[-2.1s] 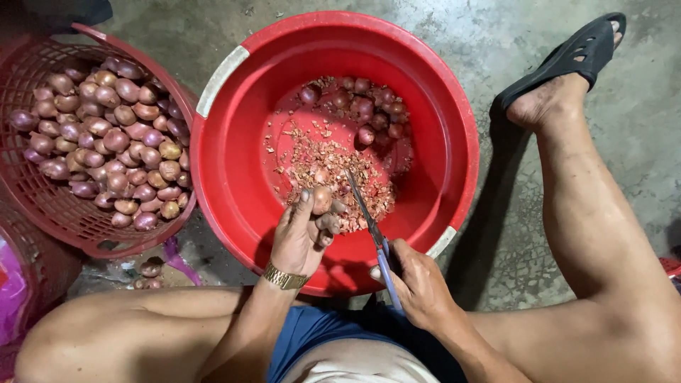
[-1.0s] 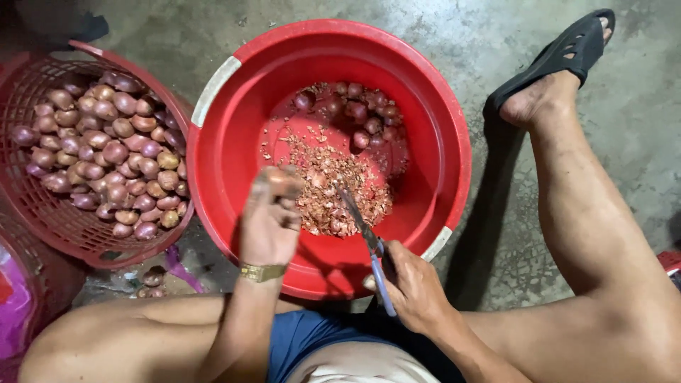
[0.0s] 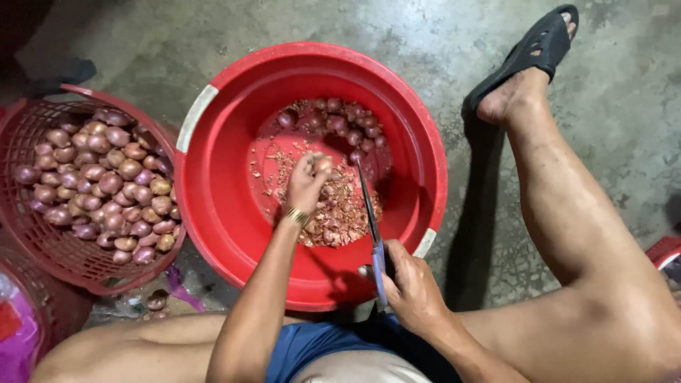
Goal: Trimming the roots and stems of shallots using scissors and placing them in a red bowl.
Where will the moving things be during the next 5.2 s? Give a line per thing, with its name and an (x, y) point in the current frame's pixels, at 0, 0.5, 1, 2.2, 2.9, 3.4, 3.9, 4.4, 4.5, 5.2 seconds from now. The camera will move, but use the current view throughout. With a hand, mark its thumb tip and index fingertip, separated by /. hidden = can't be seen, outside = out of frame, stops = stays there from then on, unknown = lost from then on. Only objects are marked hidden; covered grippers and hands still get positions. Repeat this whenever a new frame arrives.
scissors with lavender handles: (377, 244) (340, 258) (351, 258) (356, 252) (357, 252) (356, 252) (353, 247) (358, 251) (356, 254) (348, 255)
pink shallot: (323, 165) (293, 217) (313, 228) (301, 220) (319, 228) (323, 228) (313, 219) (322, 228) (319, 230) (298, 217)
left hand: (330, 172)/(322, 150) (303, 242)/(290, 203) (322, 246)/(303, 222) (295, 232)/(294, 204) (308, 228)/(320, 215) (308, 226)/(320, 221) (318, 237)/(306, 210) (320, 235)/(316, 213) (305, 227)/(318, 212) (282, 218)/(305, 221)
right hand: (368, 274)/(374, 258) (338, 305)/(356, 255) (349, 282)/(370, 285) (347, 297)/(376, 273) (359, 280)/(375, 274) (357, 281)/(379, 274) (354, 281)/(375, 251) (358, 280)/(379, 277) (357, 279)/(374, 280) (340, 300)/(367, 258)

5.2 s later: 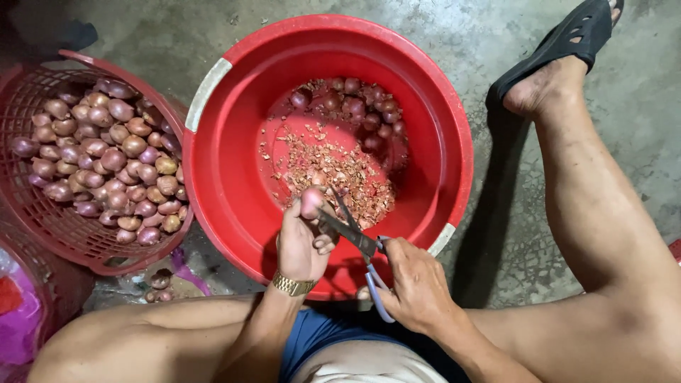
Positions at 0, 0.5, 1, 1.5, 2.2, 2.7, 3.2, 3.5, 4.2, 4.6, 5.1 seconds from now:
scissors with lavender handles: (365, 245) (367, 239) (366, 238) (366, 236) (370, 245) (396, 229) (418, 219) (402, 225) (364, 231) (368, 235) (366, 238)
pink shallot: (313, 202) (333, 209) (329, 220) (329, 223) (334, 230) (220, 200) hidden hidden hidden hidden hidden
purple-pink shallot: hidden hidden hidden hidden hidden hidden hidden (353, 152) (330, 203) stops
left hand: (296, 202)/(320, 207) (318, 208)/(338, 222) (322, 211)/(328, 227) (326, 221)/(332, 202) (332, 233)/(340, 210) (228, 192)/(227, 182) (374, 142)/(365, 140) (358, 150)/(359, 146) (326, 221)/(314, 192) stops
right hand: (356, 290)/(384, 248) (367, 282)/(389, 232) (363, 276)/(389, 263) (353, 295)/(382, 237) (366, 292)/(384, 257) (392, 251)/(390, 260) (406, 239)/(397, 245) (382, 253)/(386, 255) (361, 275)/(383, 228) (370, 266)/(390, 267) (357, 284)/(386, 242)

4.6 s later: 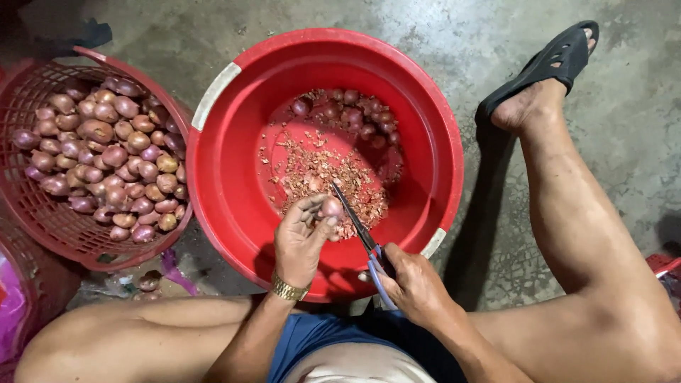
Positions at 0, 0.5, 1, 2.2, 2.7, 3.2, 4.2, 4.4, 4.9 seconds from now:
left hand: (334, 222)/(324, 196) (332, 226)/(320, 197) (321, 218)/(322, 195) (337, 228)/(322, 207) (312, 214)/(317, 191) (331, 220)/(326, 194) (337, 224)/(317, 206) (337, 226)/(320, 205) (321, 217)/(323, 193)
right hand: (370, 273)/(389, 274) (357, 290)/(386, 250) (372, 278)/(392, 269) (364, 282)/(388, 247) (362, 294)/(387, 254) (373, 275)/(389, 269) (361, 293)/(388, 258) (371, 280)/(392, 273) (373, 277)/(387, 274)

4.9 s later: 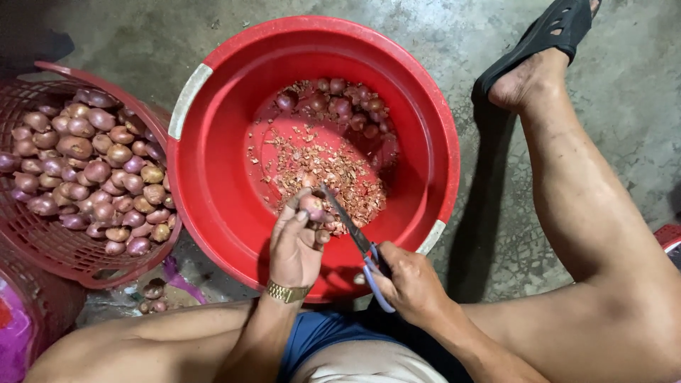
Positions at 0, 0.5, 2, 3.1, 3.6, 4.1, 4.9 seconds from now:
scissors with lavender handles: (363, 245) (361, 242) (424, 211) (354, 237) stops
left hand: (306, 215)/(307, 190) (309, 213)/(314, 198) (382, 139)/(385, 145) (311, 217)/(312, 200) (318, 223)/(305, 197) (328, 222)/(309, 206) (302, 213)/(313, 194)
right hand: (364, 273)/(378, 269) (363, 273)/(387, 261) (414, 236)/(405, 236) (359, 274)/(375, 258) (349, 287)/(375, 244) (360, 271)/(381, 271) (357, 281)/(375, 234)

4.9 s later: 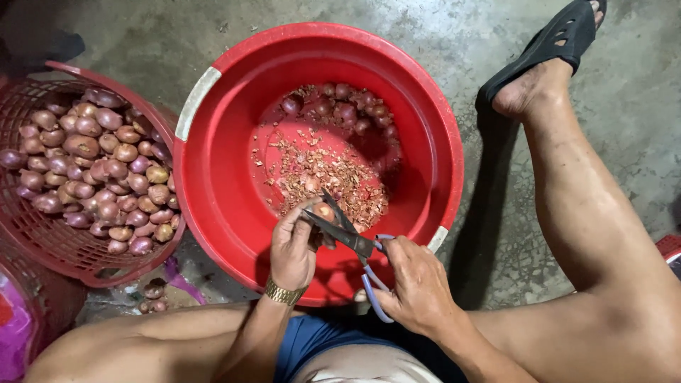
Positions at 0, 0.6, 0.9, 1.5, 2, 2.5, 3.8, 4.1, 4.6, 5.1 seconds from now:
scissors with lavender handles: (363, 247) (366, 250) (365, 245) (368, 249) (361, 252) (363, 251) (436, 218) (404, 231) (348, 259) (353, 248)
small pinkish shallot: (322, 214) (323, 219) (320, 217) (332, 230) (309, 218) (325, 222) hidden hidden hidden hidden
reddish shallot: hidden hidden hidden hidden hidden hidden hidden (343, 167) (298, 219) (311, 229)
left hand: (307, 219)/(318, 199) (311, 214)/(323, 213) (318, 219)/(324, 212) (341, 237)/(333, 225) (296, 209)/(318, 201) (318, 221)/(329, 227) (385, 151)/(375, 142) (337, 161)/(345, 148) (287, 226)/(284, 210) (316, 236)/(315, 215)
right hand: (361, 288)/(379, 241) (372, 279)/(386, 274) (371, 282)/(385, 254) (372, 279)/(382, 271) (360, 293)/(383, 270) (362, 290)/(381, 276) (415, 242)/(414, 249) (385, 263)/(392, 262) (342, 306)/(363, 270) (347, 296)/(370, 263)

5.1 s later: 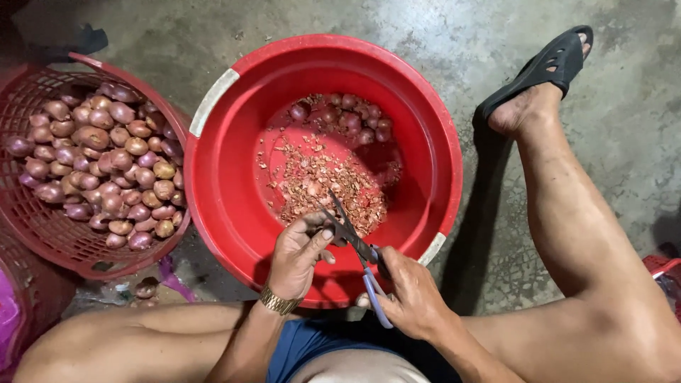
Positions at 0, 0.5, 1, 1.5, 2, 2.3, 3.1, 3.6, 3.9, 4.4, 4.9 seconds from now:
reddish shallot: (322, 230) (327, 223) (335, 229) (317, 211) (330, 228) (336, 228) (329, 229) (322, 218) (327, 224) (331, 225) (334, 228)
left hand: (327, 237)/(326, 217) (333, 240)/(330, 215) (341, 245)/(333, 216) (311, 222)/(311, 197) (330, 234)/(323, 218) (335, 236)/(327, 221) (339, 239)/(326, 223) (316, 230)/(310, 207) (326, 236)/(324, 205) (332, 241)/(329, 209) (324, 232)/(338, 218)
right hand: (357, 296)/(378, 266) (370, 290)/(382, 249) (365, 288)/(386, 287) (369, 290)/(387, 275) (362, 291)/(383, 270) (366, 283)/(382, 288) (363, 287)/(387, 269) (370, 287)/(387, 284) (367, 290)/(385, 256) (366, 294)/(392, 245) (374, 283)/(391, 277)

